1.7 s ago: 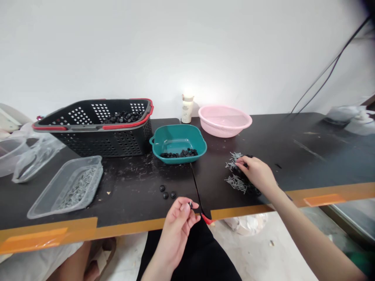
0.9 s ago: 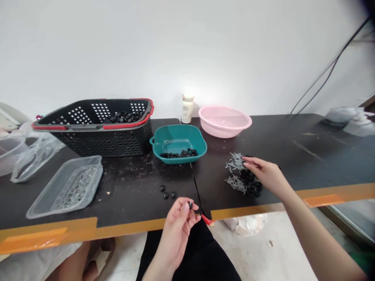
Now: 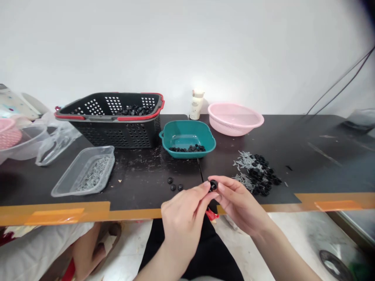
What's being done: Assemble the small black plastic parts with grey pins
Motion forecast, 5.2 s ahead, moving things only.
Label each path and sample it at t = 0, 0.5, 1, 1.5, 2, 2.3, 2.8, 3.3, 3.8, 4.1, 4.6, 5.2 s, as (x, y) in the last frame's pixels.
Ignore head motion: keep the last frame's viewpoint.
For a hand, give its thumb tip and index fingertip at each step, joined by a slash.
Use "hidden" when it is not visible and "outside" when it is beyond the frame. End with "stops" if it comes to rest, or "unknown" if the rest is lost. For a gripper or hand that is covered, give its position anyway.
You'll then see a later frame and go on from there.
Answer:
small black plastic insert with grey pin: (210, 187) (205, 199) (202, 203) (203, 203) (205, 207) (209, 206) (210, 202) (206, 209) (203, 210) (204, 211) (206, 201) (206, 202)
round black plastic cap: (214, 184) (208, 196) (205, 201) (206, 202) (209, 206) (212, 204) (212, 201) (206, 206) (204, 209) (204, 210) (207, 199) (208, 201)
left hand: (211, 192)/(211, 187) (203, 201)/(207, 200) (201, 206)/(203, 206) (203, 207)/(205, 205) (213, 211)/(200, 206) (214, 209)/(207, 209) (212, 206)/(212, 208) (223, 227)/(211, 189) (214, 221)/(214, 200) (214, 217)/(215, 200) (208, 203)/(208, 201) (214, 204)/(208, 190)
right hand: (216, 184)/(211, 178) (212, 201)/(212, 188) (206, 207)/(207, 193) (206, 208)/(210, 195) (214, 209)/(214, 198) (217, 209)/(217, 199) (216, 201)/(223, 200) (213, 207)/(213, 202) (208, 209)/(207, 212) (208, 208)/(206, 210) (210, 199)/(209, 198) (212, 200)/(211, 203)

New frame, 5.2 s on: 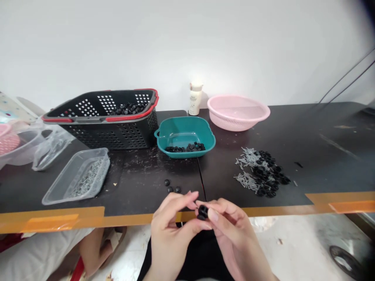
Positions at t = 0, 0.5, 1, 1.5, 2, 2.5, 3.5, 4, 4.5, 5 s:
small black plastic insert with grey pin: (202, 213) (199, 221) (204, 206) (208, 206) (207, 208) (206, 208) hidden hidden hidden hidden
round black plastic cap: (203, 212) (201, 217) (206, 203) (210, 203) (208, 205) (207, 205) hidden outside (205, 246) (197, 199)
left hand: (211, 216)/(203, 200) (210, 224)/(205, 208) (200, 209)/(197, 222) (205, 207)/(200, 230) (206, 208)/(202, 236) (204, 210)/(202, 236) unknown
right hand: (208, 211)/(207, 213) (207, 219)/(211, 229) (211, 204)/(212, 201) (215, 205)/(216, 202) (215, 207)/(211, 201) (211, 210)/(211, 207) unknown

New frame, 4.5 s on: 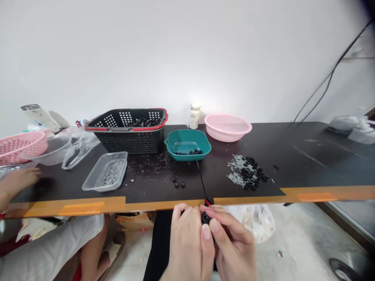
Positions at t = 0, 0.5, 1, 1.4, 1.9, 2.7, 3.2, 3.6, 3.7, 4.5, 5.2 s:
round black plastic cap: (206, 219) (199, 188) (201, 190) (194, 205) (188, 199) (183, 192) (181, 188) stops
left hand: (204, 227)/(212, 232) (198, 186)/(202, 187) (207, 185)/(207, 192) (195, 200)/(200, 205) (188, 194)/(190, 203) (187, 186)/(176, 192) (190, 147)/(186, 149) (196, 152)/(195, 150) (196, 152)/(195, 150) (211, 194)/(202, 188) (207, 187)/(206, 190)
right hand: (209, 221)/(207, 216) (204, 181)/(200, 180) (209, 179)/(203, 180) (194, 207)/(191, 197) (188, 199)/(185, 192) (232, 161)/(233, 163) (229, 155)/(229, 158) (233, 150)/(232, 151) (232, 147)/(232, 149) (207, 186)/(204, 188) (220, 179)/(214, 172)

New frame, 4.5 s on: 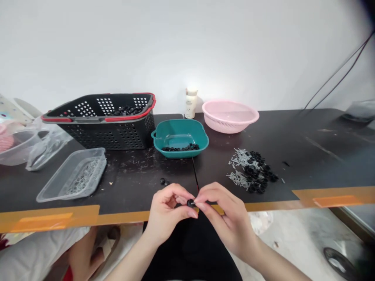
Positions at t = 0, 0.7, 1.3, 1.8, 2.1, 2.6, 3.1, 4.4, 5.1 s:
small black plastic insert: (190, 203) (199, 199) (189, 201) (192, 191) (185, 193) (186, 199) (186, 204) (190, 203) (187, 194)
grey pin: (195, 204) (194, 203) (194, 203) (198, 189) hidden hidden hidden hidden hidden
round black plastic cap: hidden hidden hidden (209, 181) (194, 188) (194, 196) (192, 202) (194, 203) (189, 195)
left hand: (204, 213)/(192, 202) (201, 198)/(200, 199) (194, 203)/(191, 198) (200, 194)/(194, 188) (192, 195)/(186, 193) (192, 201)/(187, 200) (208, 217)/(180, 198) (201, 208)/(198, 193) (193, 201)/(193, 188)
right hand: (199, 202)/(195, 206) (218, 185)/(211, 174) (244, 151)/(245, 148) (209, 185)/(208, 174) (195, 195)/(196, 183) (194, 201)/(193, 191) (193, 203)/(191, 195) (195, 207)/(198, 202) (193, 198)/(189, 194)

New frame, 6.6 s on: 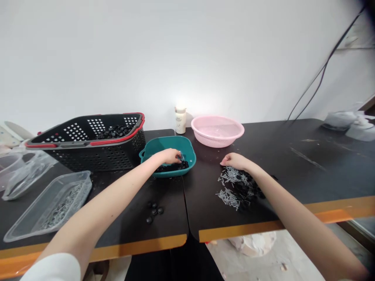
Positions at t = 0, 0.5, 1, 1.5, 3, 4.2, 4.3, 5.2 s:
small black plastic insert: hidden hidden (160, 220) (165, 234) (165, 222) (161, 240) (161, 241) (159, 250)
grey pin: hidden hidden (164, 223) (168, 235) (169, 220) hidden hidden hidden
left hand: (182, 162)/(182, 159) (186, 157)/(187, 152) (173, 230)/(158, 222) (176, 245)/(159, 243) (165, 221)/(168, 217) (169, 246)/(157, 243) (169, 248)/(156, 243) (176, 255)/(152, 257)
right hand: (220, 160)/(221, 162) (213, 171)/(211, 170) (168, 227)/(176, 225) (175, 238)/(174, 252) (237, 164)/(236, 163) (168, 249)/(171, 237) (169, 250)/(176, 240) (168, 252)/(183, 246)

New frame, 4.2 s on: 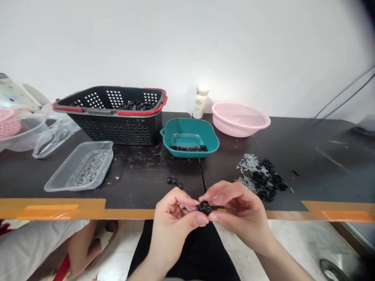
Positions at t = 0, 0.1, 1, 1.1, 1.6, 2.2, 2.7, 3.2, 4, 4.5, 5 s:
small black plastic insert: (200, 208) (201, 208) (202, 215) (203, 214) (208, 207) (205, 201) (203, 203) (201, 205) (197, 214) (196, 216) (196, 220)
round black plastic cap: (206, 207) (207, 207) (206, 210) (207, 211) (209, 204) (206, 198) (204, 200) (203, 202) (197, 212) (196, 215) (196, 218)
left hand: (211, 214)/(195, 210) (211, 215)/(195, 210) (218, 222)/(199, 220) (218, 220)/(200, 221) (211, 211)/(210, 211) (202, 205)/(204, 206) (201, 208)/(202, 214) (201, 208)/(199, 214) (202, 217)/(203, 212) (199, 223)/(206, 214) (203, 226)/(202, 216)
right hand: (208, 216)/(221, 205) (210, 218)/(227, 208) (213, 218)/(227, 216) (214, 213)/(227, 211) (214, 201)/(223, 204) (213, 197)/(223, 204) (210, 198)/(219, 205) (209, 201)/(218, 206) (202, 207)/(207, 215) (201, 211)/(207, 216) (201, 212)/(208, 219)

